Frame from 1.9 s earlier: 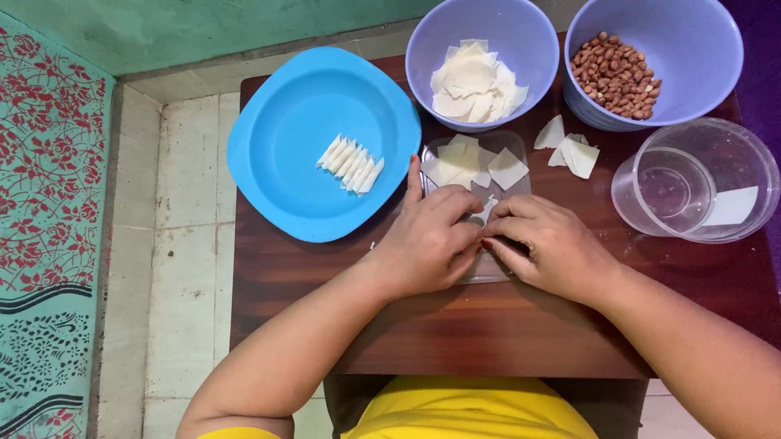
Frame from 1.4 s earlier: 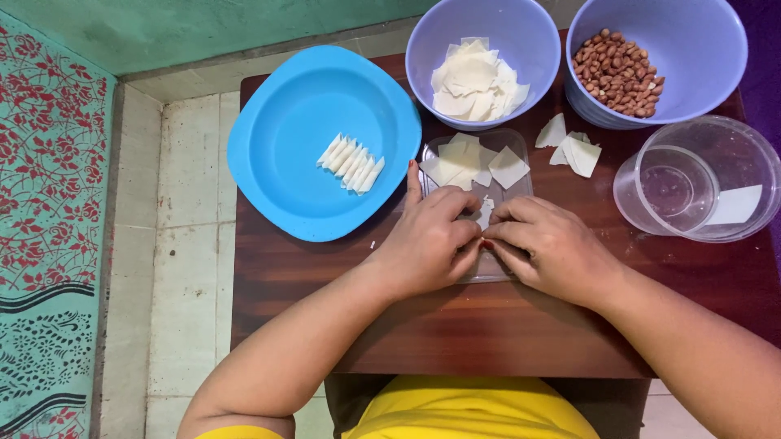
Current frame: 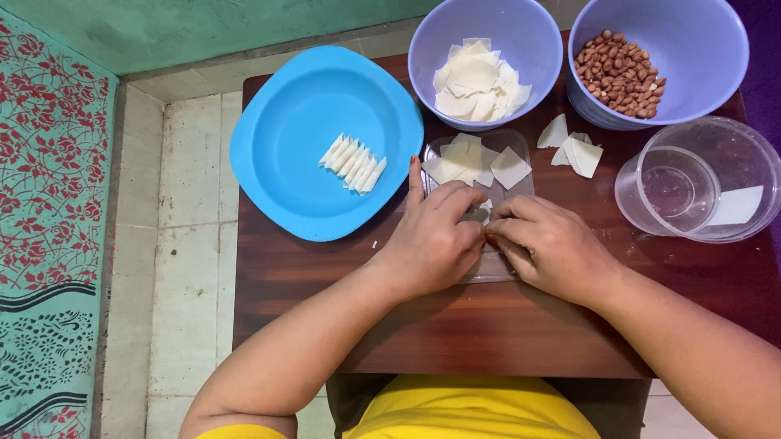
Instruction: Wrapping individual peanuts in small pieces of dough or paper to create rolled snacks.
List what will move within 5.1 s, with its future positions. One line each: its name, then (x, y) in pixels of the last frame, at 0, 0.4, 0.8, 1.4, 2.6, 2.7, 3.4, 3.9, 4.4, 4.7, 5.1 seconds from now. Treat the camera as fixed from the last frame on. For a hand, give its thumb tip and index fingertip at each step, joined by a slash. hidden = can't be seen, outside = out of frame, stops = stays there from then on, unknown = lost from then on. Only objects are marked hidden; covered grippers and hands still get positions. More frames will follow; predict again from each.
white dough wrapper rolled around a peanut: (486, 213) (488, 214) (489, 213) (488, 214) (486, 214) (484, 217) (485, 216) (485, 216) (484, 214) (488, 212) (492, 233)
left hand: (476, 233)/(477, 228) (474, 229)/(477, 223) (475, 227)/(478, 224) (475, 225)/(476, 221) (474, 214)/(475, 214) (474, 212)/(475, 212) (475, 216)/(476, 210) (478, 218)/(479, 209) (475, 213)/(473, 206) (476, 217)/(481, 213) (479, 235)/(483, 239)
right hand: (493, 235)/(495, 232) (492, 234)/(493, 231) (493, 232)/(494, 227) (493, 231)/(493, 226) (492, 226)/(490, 220) (493, 226)/(491, 218) (489, 224)/(492, 217) (490, 221)/(490, 215) (505, 215)/(492, 203) (499, 228)/(500, 196) (503, 238)/(500, 237)

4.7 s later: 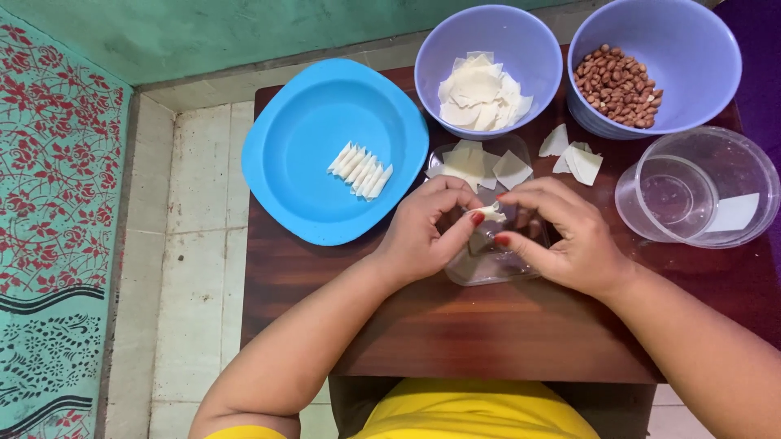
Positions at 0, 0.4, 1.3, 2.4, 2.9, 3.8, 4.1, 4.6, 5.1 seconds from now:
white dough wrapper rolled around a peanut: (489, 215) (494, 235) (493, 244) (488, 235) (492, 232) (483, 232) (483, 224) (487, 231) (482, 226)
left hand: (478, 219)/(483, 216) (481, 237)/(485, 241) (475, 250)/(476, 253) (477, 239)/(480, 238) (481, 244)/(487, 236) (477, 237)/(482, 232) (479, 230)/(479, 225) (485, 242)/(485, 234) (484, 235)/(481, 232)
right hand: (500, 231)/(501, 200) (504, 241)/(502, 239) (512, 251)/(498, 230) (501, 241)/(495, 217) (505, 237)/(505, 210) (506, 247)/(504, 188) (506, 242)/(504, 182) (504, 236)/(501, 193) (504, 233)/(499, 195)

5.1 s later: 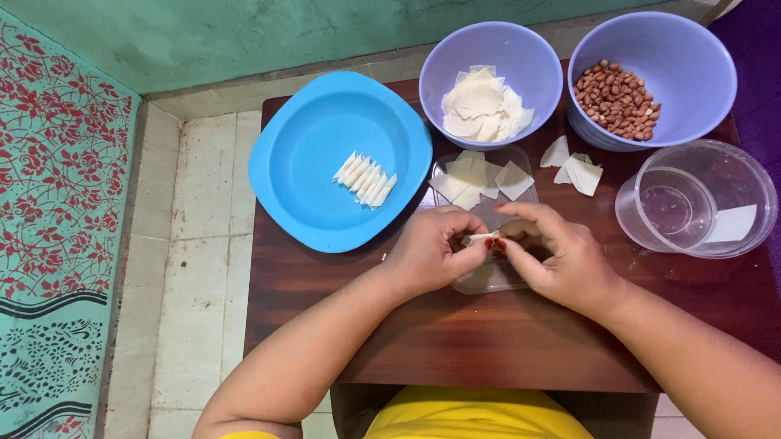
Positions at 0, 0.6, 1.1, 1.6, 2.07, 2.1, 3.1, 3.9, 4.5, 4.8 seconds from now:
white dough wrapper rolled around a peanut: (484, 235) (490, 238) (490, 230) (494, 253) (494, 248) (494, 247) (488, 244) (495, 242) (498, 232) (498, 234)
left hand: (486, 244)/(483, 242) (476, 246)/(482, 245) (480, 235)/(487, 236) (485, 256)/(486, 254) (486, 255)/(491, 246) (486, 253)/(491, 246) (482, 252)/(488, 244) (485, 240)/(497, 224) (488, 240)/(493, 224) (485, 243)/(491, 232)
right hand: (507, 243)/(502, 205) (508, 243)/(495, 226) (555, 200)/(523, 191) (501, 253)/(491, 245) (502, 250)/(494, 244) (502, 250)/(494, 244) (504, 245)/(495, 246) (504, 243)/(501, 239) (502, 241)/(501, 226) (504, 237)/(502, 231)

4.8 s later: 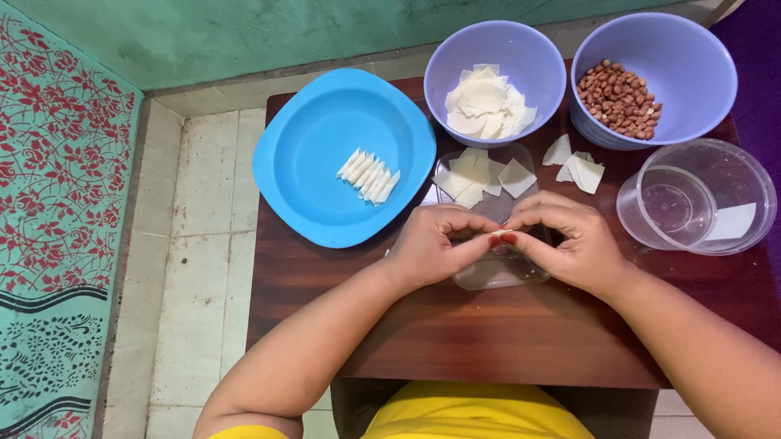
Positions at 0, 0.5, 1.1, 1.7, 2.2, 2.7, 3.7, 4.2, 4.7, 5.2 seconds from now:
white dough wrapper rolled around a peanut: (502, 233) (420, 190) (341, 148) (346, 155) (348, 155) (348, 156) (344, 164) stops
thin white dough wrapper piece: hidden hidden hidden hidden hidden hidden (479, 176) (484, 191) (486, 199) (492, 200)
left hand: (489, 241)/(496, 230) (441, 202)/(449, 197) (335, 157)/(334, 156) (336, 159)/(339, 161) (336, 159)/(339, 159) (336, 159)/(338, 157) (458, 184)/(464, 184) (468, 187)/(485, 178) (467, 179)/(458, 181) (475, 181)/(474, 183)
right hand: (508, 235)/(506, 230) (512, 230)/(513, 213) (517, 237)/(514, 222) (514, 238)/(512, 225) (516, 236)/(514, 225) (528, 224)/(522, 213) (540, 209)/(526, 206) (540, 209)/(525, 203) (510, 234)/(491, 218) (508, 240)/(491, 228)

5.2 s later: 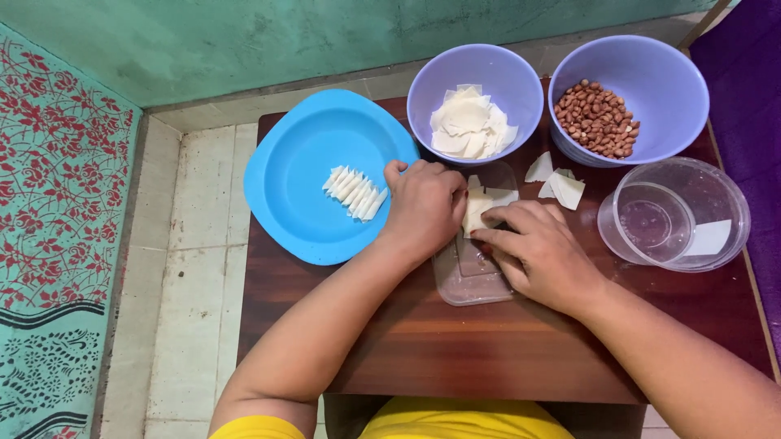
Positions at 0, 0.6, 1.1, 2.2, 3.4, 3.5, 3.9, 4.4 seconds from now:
thin white dough wrapper piece: (477, 210) (474, 220) (463, 262) (466, 268) (482, 250) (483, 248) (490, 243) (482, 233)
left hand: (461, 193)/(460, 194) (462, 213)/(468, 206) (455, 253)/(457, 248) (459, 259)/(467, 246) (456, 255)/(461, 254) (458, 255)/(460, 250) (475, 255)/(484, 249) (474, 254)/(479, 243)
right hand: (493, 249)/(477, 237) (493, 235)/(484, 210) (497, 248)/(490, 223) (497, 244)/(487, 215) (512, 218)/(494, 217) (512, 217)/(494, 217) (525, 212)/(500, 213) (534, 214)/(508, 216)

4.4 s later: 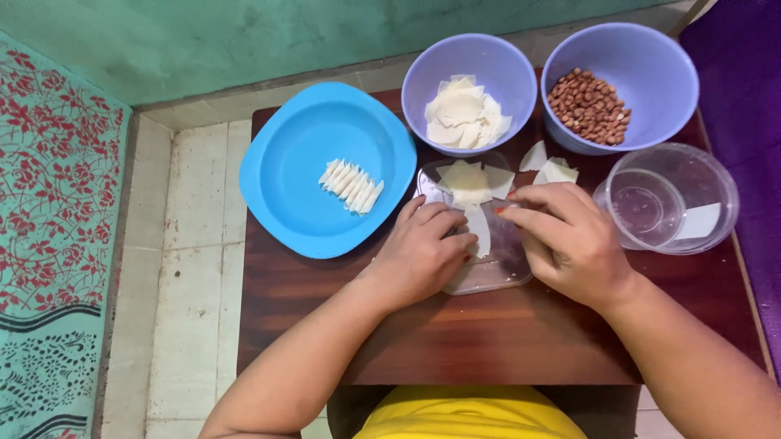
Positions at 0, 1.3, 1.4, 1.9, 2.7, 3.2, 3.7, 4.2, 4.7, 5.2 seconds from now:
single reddish-brown peanut: hidden hidden hidden (579, 89) (475, 252) (473, 254) hidden hidden hidden hidden
left hand: (468, 250)/(472, 239) (453, 242)/(459, 231) (452, 243)/(457, 230) (453, 241)/(456, 233) (469, 260)/(466, 248) (467, 258)/(468, 249) (467, 252)/(470, 247) (464, 259)/(468, 247) (467, 259)/(469, 249) (470, 255)/(469, 248)
right hand: (526, 209)/(500, 212) (595, 99)/(582, 83) (595, 99)/(583, 82) (600, 94)/(586, 83) (485, 247)/(494, 250) (480, 249)/(488, 249) (481, 253)/(487, 250) (485, 256)/(481, 247) (480, 252)/(490, 251) (481, 252)/(483, 251)

